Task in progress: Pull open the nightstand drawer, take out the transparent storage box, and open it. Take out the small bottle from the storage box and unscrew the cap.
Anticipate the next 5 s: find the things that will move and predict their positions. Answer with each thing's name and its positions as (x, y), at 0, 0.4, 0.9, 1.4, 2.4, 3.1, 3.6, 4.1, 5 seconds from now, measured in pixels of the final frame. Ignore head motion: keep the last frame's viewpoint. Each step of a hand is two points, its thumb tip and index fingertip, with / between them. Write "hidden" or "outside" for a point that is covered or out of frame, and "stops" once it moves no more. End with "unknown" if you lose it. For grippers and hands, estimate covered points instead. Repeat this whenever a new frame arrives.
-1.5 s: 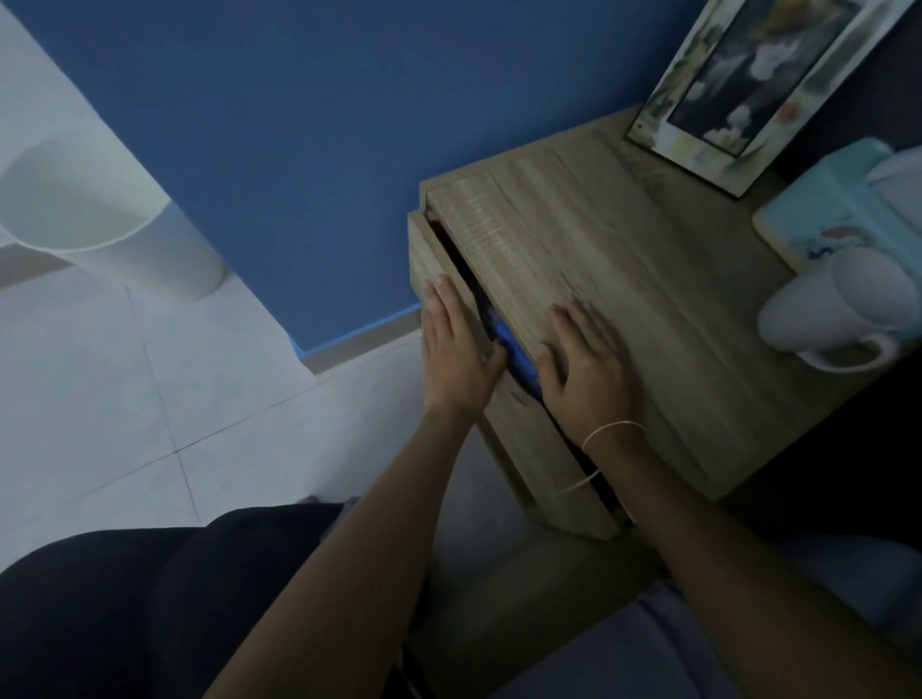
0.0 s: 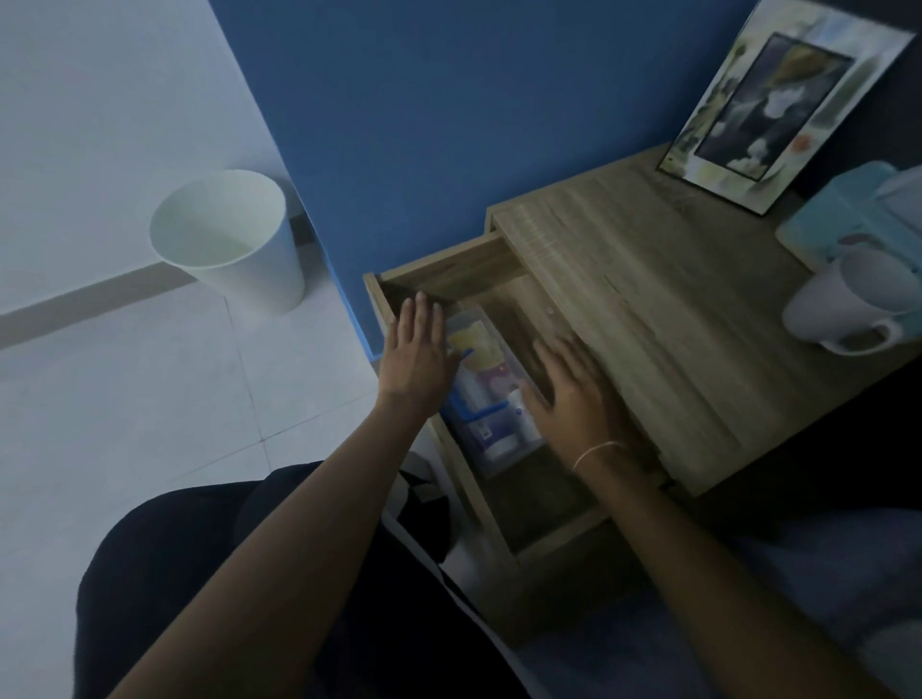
wooden nightstand drawer: (511, 411) (510, 390) stops
transparent storage box with blue handle: (483, 392) (485, 386) (495, 350) (625, 269) (645, 209) (639, 193) (636, 198) (650, 187) (650, 188)
left hand: (462, 344)/(436, 298) (499, 349)/(461, 303) (514, 293)/(463, 251) (606, 221)/(555, 184) (628, 210)/(623, 171) (625, 216)/(606, 230) (612, 237)/(601, 239) (588, 183)/(573, 115) (585, 183)/(560, 152)
right hand: (519, 380)/(537, 341) (476, 419)/(534, 373) (511, 370)/(555, 329) (656, 262)/(686, 223) (655, 236)/(691, 196) (668, 252)/(709, 193) (674, 265)/(707, 196) (748, 183)/(792, 163) (707, 168)/(804, 103)

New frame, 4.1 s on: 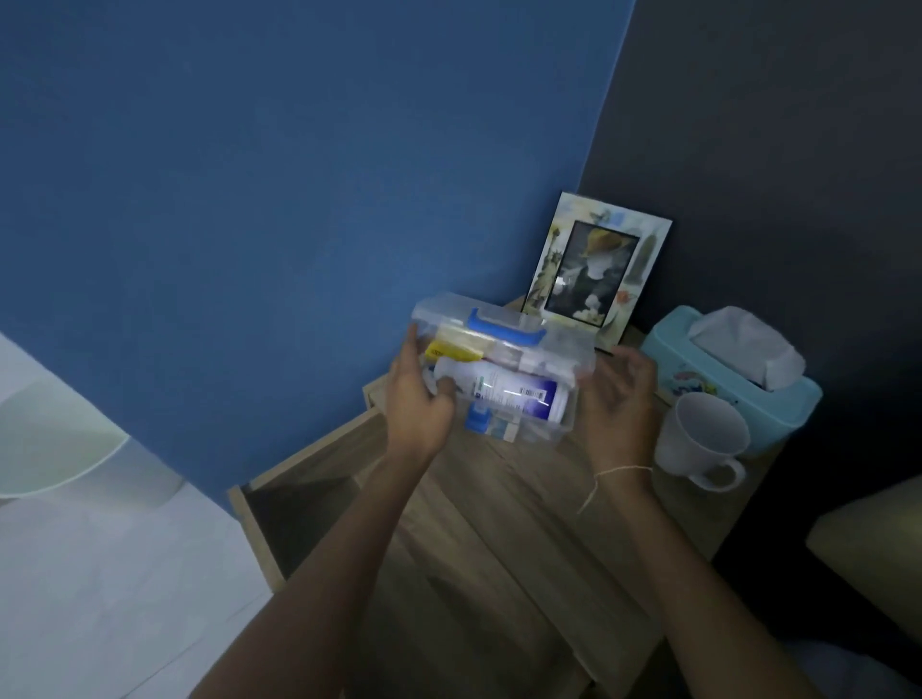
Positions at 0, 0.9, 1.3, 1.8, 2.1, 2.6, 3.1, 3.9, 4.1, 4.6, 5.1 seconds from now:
small clear bottle: hidden hidden hidden hidden hidden hidden (521, 415) (559, 638) (574, 627) (586, 615) (591, 600)
pink bottle cap: hidden (504, 364) (504, 364) (504, 364) (508, 371) (514, 384) (523, 401) (556, 614) (576, 605) (587, 596) (594, 588)
left hand: (441, 378)/(415, 321) (444, 367)/(419, 336) (451, 376)/(419, 340) (492, 382)/(492, 361) (517, 365)/(513, 355) (523, 369)/(497, 362) (531, 423)/(527, 396) (563, 652)/(571, 588) (585, 638)/(593, 578) (600, 632)/(610, 561) (605, 622)/(614, 567)
right hand: (578, 366)/(607, 349) (548, 340)/(606, 288) (563, 343)/(617, 281) (544, 499)/(572, 456) (543, 499)/(563, 460) (542, 500)/(562, 463) (542, 504)/(562, 466) (565, 559)/(534, 634) (586, 547)/(559, 624) (584, 542)/(557, 591) (611, 562)/(543, 549)

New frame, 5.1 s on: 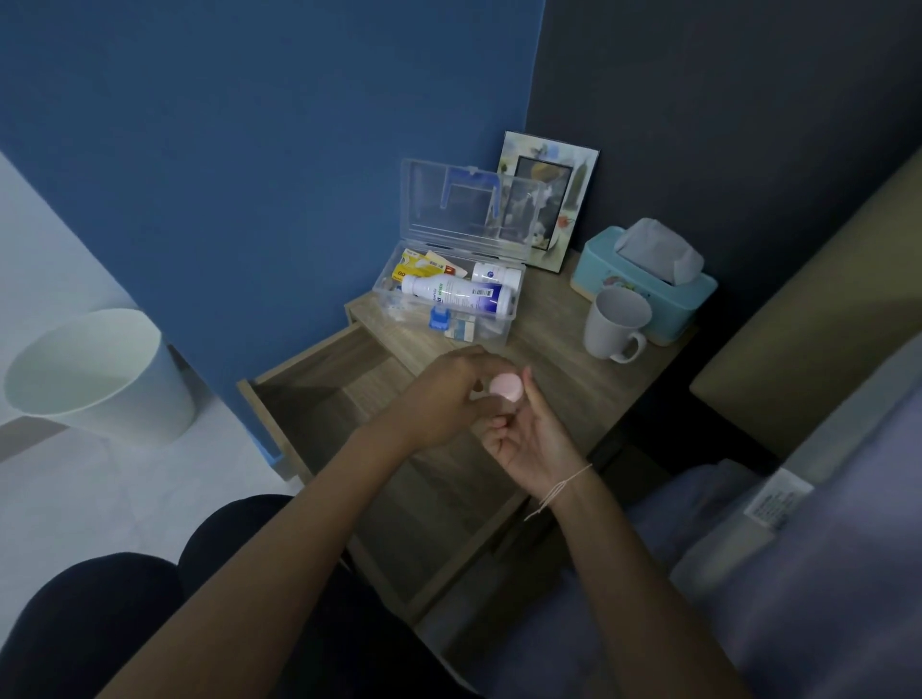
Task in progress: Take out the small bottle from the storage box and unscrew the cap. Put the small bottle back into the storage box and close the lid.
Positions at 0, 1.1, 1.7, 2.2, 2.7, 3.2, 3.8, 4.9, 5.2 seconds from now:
small clear bottle: (507, 402) (529, 431) stops
pink bottle cap: (506, 388) (499, 404) stops
white mug: (617, 323) (617, 323) (617, 323) (618, 320) (621, 325) (576, 359) (565, 384) (549, 370) (549, 370)
left hand: (509, 401)/(518, 371) (502, 405)/(499, 392) (497, 430)/(501, 402) (472, 385)/(466, 355) (475, 390)/(464, 360) (474, 391)/(465, 359) (466, 389)/(462, 368) (417, 279)/(384, 256) (416, 277)/(389, 258)
right hand: (517, 369)/(475, 377) (519, 437)/(527, 419) (521, 441)/(533, 426) (584, 339)/(624, 314) (591, 332)/(643, 318) (549, 374)/(597, 350) (541, 407)/(585, 376) (500, 240)/(529, 216) (533, 209)/(531, 205)

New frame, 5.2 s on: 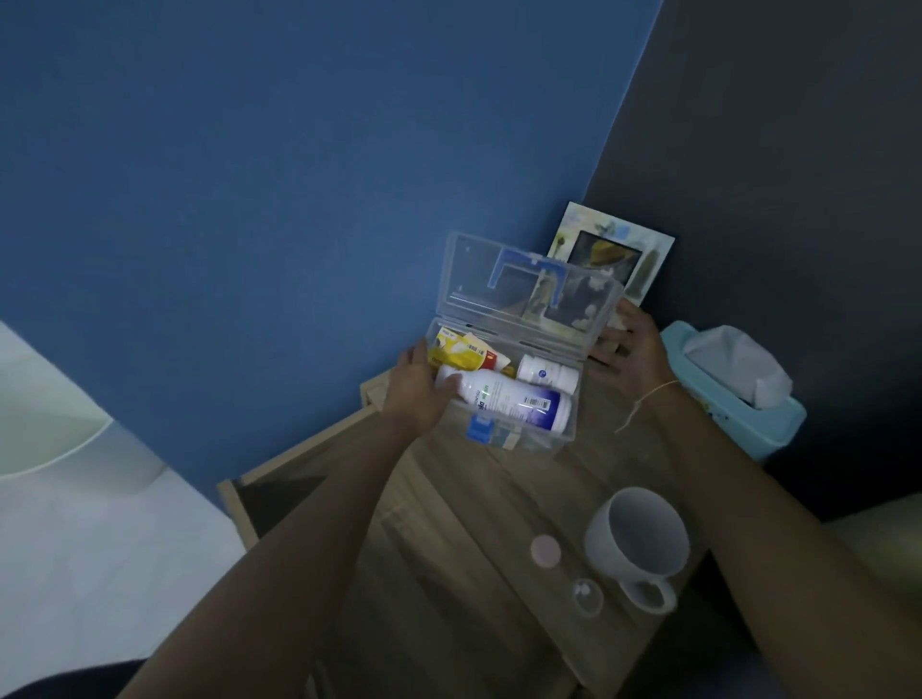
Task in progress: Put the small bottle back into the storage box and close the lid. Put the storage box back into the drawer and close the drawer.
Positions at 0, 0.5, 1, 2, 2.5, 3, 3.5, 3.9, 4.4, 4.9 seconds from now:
transparent storage box with blue handle: (507, 372) (497, 386) (501, 387) (495, 384) (494, 380) (500, 384) (494, 384) (404, 460) (378, 565) (390, 574)
left hand: (455, 371)/(422, 340) (424, 316)/(420, 321) (457, 365)/(423, 331) (474, 418)/(472, 384) (471, 427)/(472, 379) (448, 360)/(420, 325) (451, 353)/(421, 334) (346, 410)/(330, 371) (337, 510)/(330, 458) (365, 541)/(346, 484)
right hand: (609, 310)/(603, 301) (554, 378)/(561, 362) (552, 381)/(570, 348) (535, 426)/(545, 363) (489, 435)/(539, 366) (541, 354)/(565, 345) (532, 366)/(581, 348) (418, 534)/(499, 424) (362, 646)/(449, 558) (368, 666)/(446, 577)

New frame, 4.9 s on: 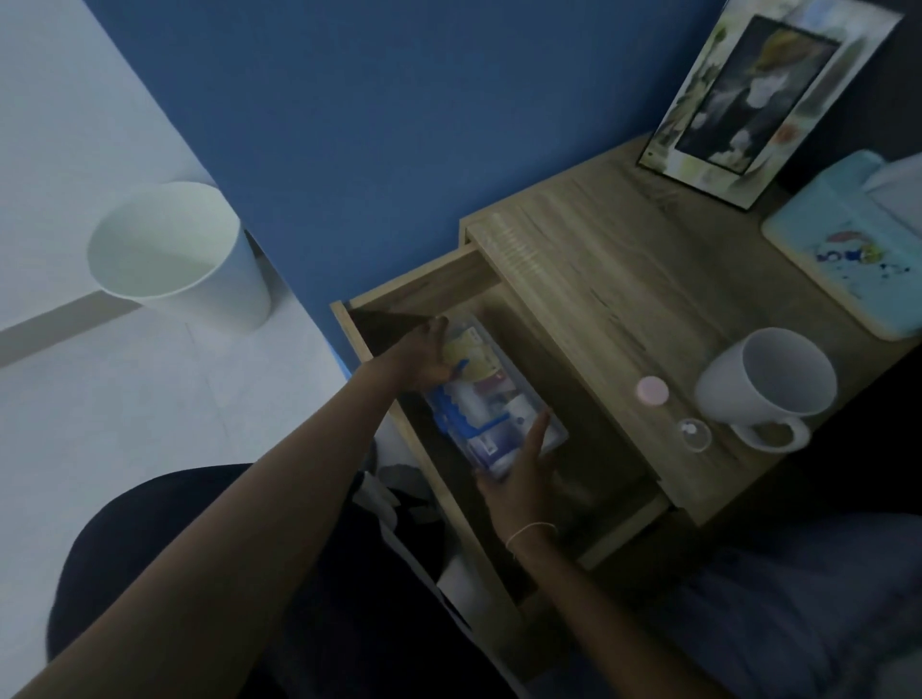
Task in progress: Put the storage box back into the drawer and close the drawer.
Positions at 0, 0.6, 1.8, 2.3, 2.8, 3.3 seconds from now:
wooden nightstand drawer: (504, 418) (504, 418) (545, 395) (539, 387) (529, 371) (529, 371)
transparent storage box with blue handle: (487, 399) (472, 402) (550, 379) hidden hidden hidden
left hand: (465, 368)/(444, 319) (480, 392)/(479, 339) (488, 284)/(444, 265) (478, 265)/(480, 259) (507, 277)/(495, 240) (505, 286)/(493, 245)
right hand: (468, 468)/(543, 405) (496, 441)/(513, 404) (544, 298)/(547, 267) (546, 297)/(552, 262) (547, 297)/(552, 263) (550, 295)/(567, 270)

